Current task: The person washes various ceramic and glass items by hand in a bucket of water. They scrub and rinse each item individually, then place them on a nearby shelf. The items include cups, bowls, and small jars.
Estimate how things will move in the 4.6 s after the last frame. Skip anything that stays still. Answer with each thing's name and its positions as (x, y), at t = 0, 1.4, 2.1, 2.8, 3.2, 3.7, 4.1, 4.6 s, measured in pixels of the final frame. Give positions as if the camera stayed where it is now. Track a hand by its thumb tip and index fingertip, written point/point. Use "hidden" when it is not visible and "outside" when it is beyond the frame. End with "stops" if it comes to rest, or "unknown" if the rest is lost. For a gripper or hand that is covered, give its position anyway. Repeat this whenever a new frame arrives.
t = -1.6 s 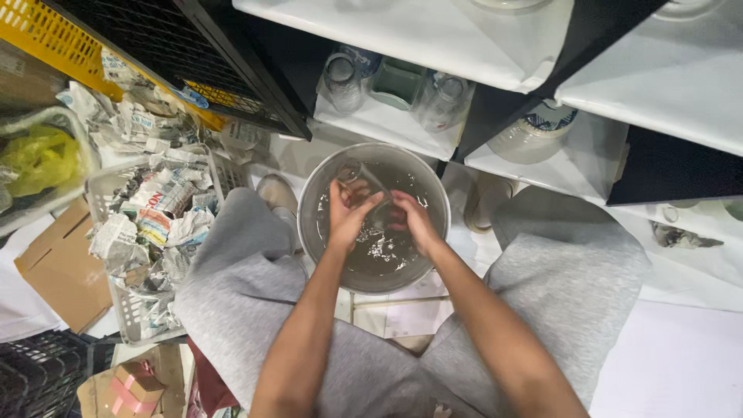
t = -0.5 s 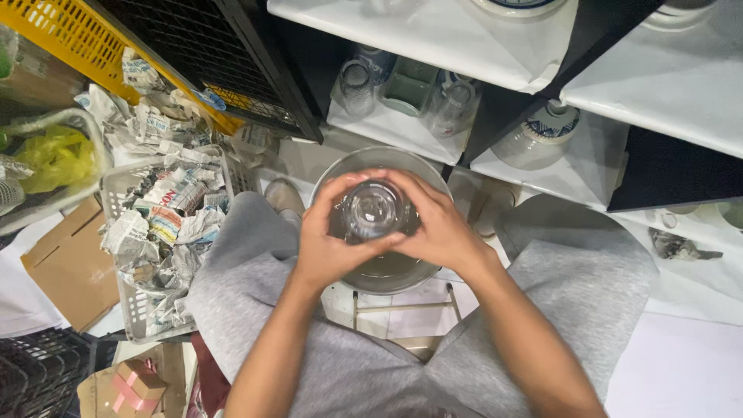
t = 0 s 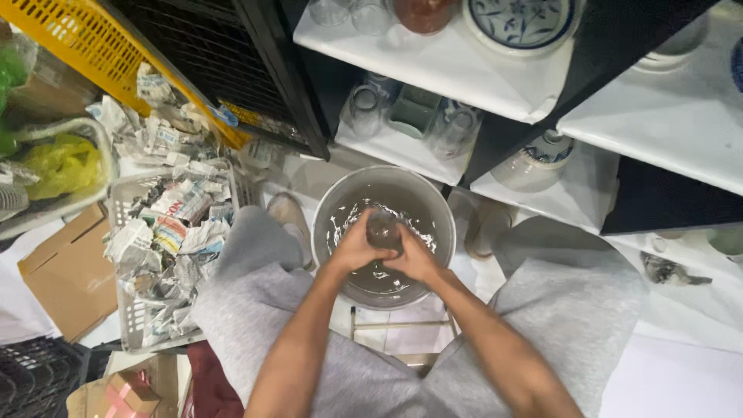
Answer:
tall clear glass vase: (383, 230) (393, 235) (437, 251) outside outside (720, 84) stops
left hand: (399, 249)/(384, 203) (347, 200)/(347, 206) (344, 177)/(347, 176) (374, 182)/(366, 174) (395, 197)/(381, 185) (428, 239)/(419, 218) (420, 248)/(416, 231) (413, 259)/(410, 242)
right hand: (381, 260)/(387, 220) (376, 256)/(396, 219) (406, 261)/(445, 205) (732, 118)/outside (722, 90)/outside (598, 225)/(619, 225) (693, 243)/(681, 244) (662, 231)/(646, 241)

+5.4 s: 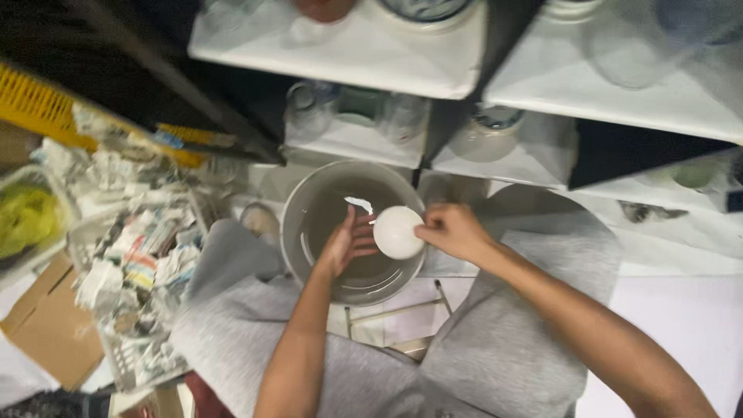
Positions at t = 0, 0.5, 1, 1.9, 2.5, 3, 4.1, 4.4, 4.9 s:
white teacup with colorful pattern: (398, 232) (353, 237) (357, 244) (359, 248) (343, 242) (353, 247) (353, 246) (362, 246) (354, 244)
left hand: (351, 207)/(373, 217) (346, 243)/(351, 229) (353, 238)/(345, 247) (353, 248)/(348, 249) (344, 240)/(350, 245) (355, 235)/(364, 243) (343, 231)/(354, 236) (354, 226)/(365, 233) (344, 221)/(353, 229)
right hand: (420, 231)/(437, 234) (364, 235)/(368, 225) (364, 236)/(360, 225) (363, 240)/(362, 228) (349, 259)/(340, 245) (349, 261)/(349, 256) (347, 236)/(363, 229) (363, 222)/(364, 238) (351, 227)/(355, 236)

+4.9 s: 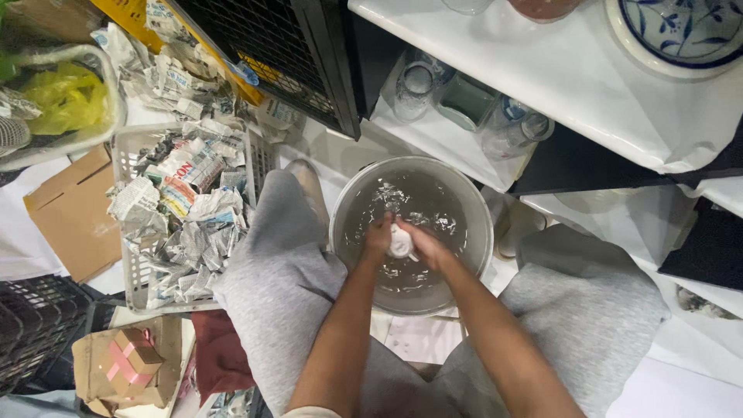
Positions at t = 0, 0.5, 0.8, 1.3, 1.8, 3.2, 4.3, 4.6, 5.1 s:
white teacup with colorful pattern: (401, 242) (396, 249) (392, 251) (394, 240) (396, 232) (404, 233) (407, 219) (403, 230) (404, 230)
left hand: (394, 213)/(398, 222) (403, 221)/(409, 240) (392, 232)/(396, 242) (393, 242)/(391, 240) (390, 234)/(383, 228) (392, 219)/(400, 227) (390, 211)/(394, 210) (392, 220)/(399, 224) (393, 220)/(394, 223)
right hand: (402, 223)/(400, 231) (394, 254)/(389, 248) (386, 265)/(392, 260) (387, 267)/(390, 257) (391, 257)/(389, 244) (399, 229)/(415, 217) (405, 218)/(421, 208) (398, 229)/(412, 223) (397, 239)/(406, 222)

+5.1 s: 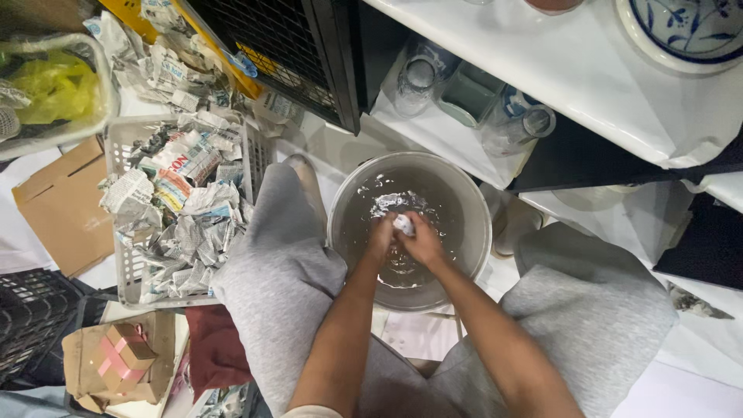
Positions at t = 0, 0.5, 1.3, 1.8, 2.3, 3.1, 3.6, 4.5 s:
white teacup with colorful pattern: (403, 224) (405, 216) (443, 204) (416, 229) (442, 238) (432, 215) (427, 221) (502, 278)
left hand: (392, 214)/(392, 218) (391, 201)/(388, 201) (412, 198)/(418, 192) (395, 211)/(397, 220) (413, 232)/(420, 202) (406, 206)/(405, 199) (405, 205)/(410, 203) (433, 213)/(438, 187)
right hand: (396, 233)/(405, 216) (402, 237)/(413, 198) (452, 219)/(480, 217) (415, 238)/(436, 240) (444, 268)/(471, 261) (447, 240)/(453, 237) (447, 250)/(450, 239) (516, 307)/(544, 286)

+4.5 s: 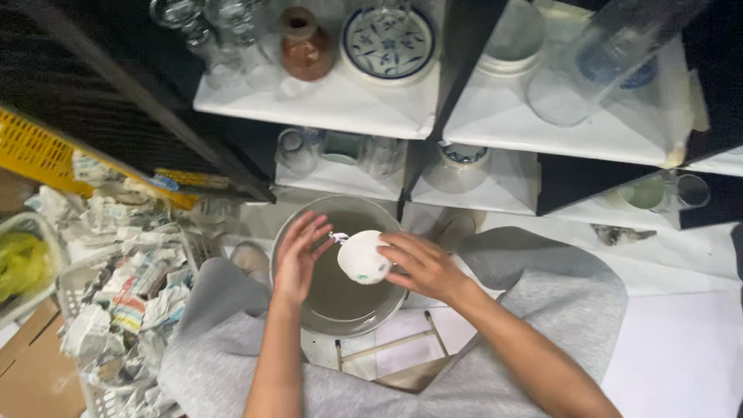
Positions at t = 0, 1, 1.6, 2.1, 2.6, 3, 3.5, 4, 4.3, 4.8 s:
white teacup with colorful pattern: (365, 257) (641, 113) (622, 122) (542, 196) (493, 175) (496, 170) hidden hidden hidden hidden
pale green ceramic cup: (644, 192) (644, 192) (644, 192) (644, 192) (644, 192) (644, 192) (644, 192) (644, 192) (610, 186) (638, 214)
left hand: (309, 230)/(313, 212) (358, 249)/(356, 232) (363, 250)/(360, 237) (362, 252)/(359, 238) (356, 264)/(351, 254) (365, 261)/(363, 249) (397, 259)/(399, 248) (392, 264)/(394, 251) (389, 266)/(392, 253) (403, 267)/(407, 253)
right hand: (391, 276)/(387, 249) (653, 114)/(650, 128) (666, 106)/(640, 132) (578, 197)/(561, 196) (509, 166)/(500, 177) (497, 171)/(504, 161) (435, 254)/(436, 239) (597, 215)/(613, 204) (581, 201)/(605, 194) (615, 243)/(628, 239)

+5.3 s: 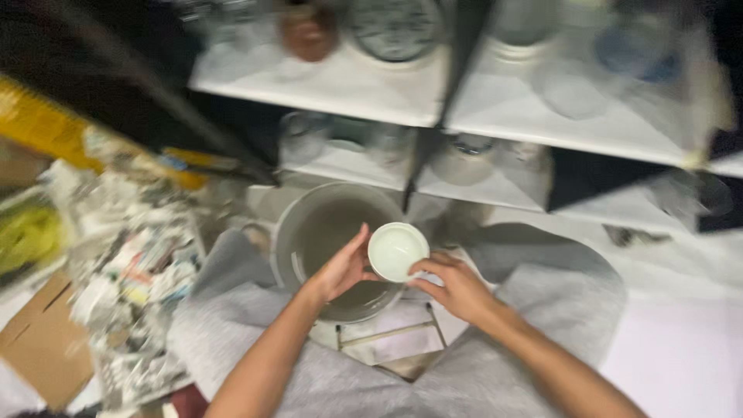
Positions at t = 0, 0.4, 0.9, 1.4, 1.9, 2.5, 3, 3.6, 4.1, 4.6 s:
pale green ceramic cup: (397, 251) (328, 268) (330, 263) (327, 266) (334, 259) (340, 275) (332, 253) (333, 226) (327, 247) (338, 273)
left hand: (366, 235)/(385, 237) (329, 254)/(336, 262) (336, 265)/(325, 259) (329, 276)/(329, 277) (339, 260)/(337, 259) (337, 253)/(348, 262) (338, 252)/(329, 246) (340, 247)/(330, 218) (338, 267)/(329, 239) (340, 272)/(332, 272)
right hand: (413, 287)/(413, 272) (336, 285)/(337, 269) (335, 289)/(329, 274) (330, 292)/(331, 286) (332, 273)/(333, 266) (337, 271)/(342, 269) (338, 281)/(335, 262) (370, 224)/(360, 227) (354, 243)/(352, 241) (346, 286)/(340, 271)

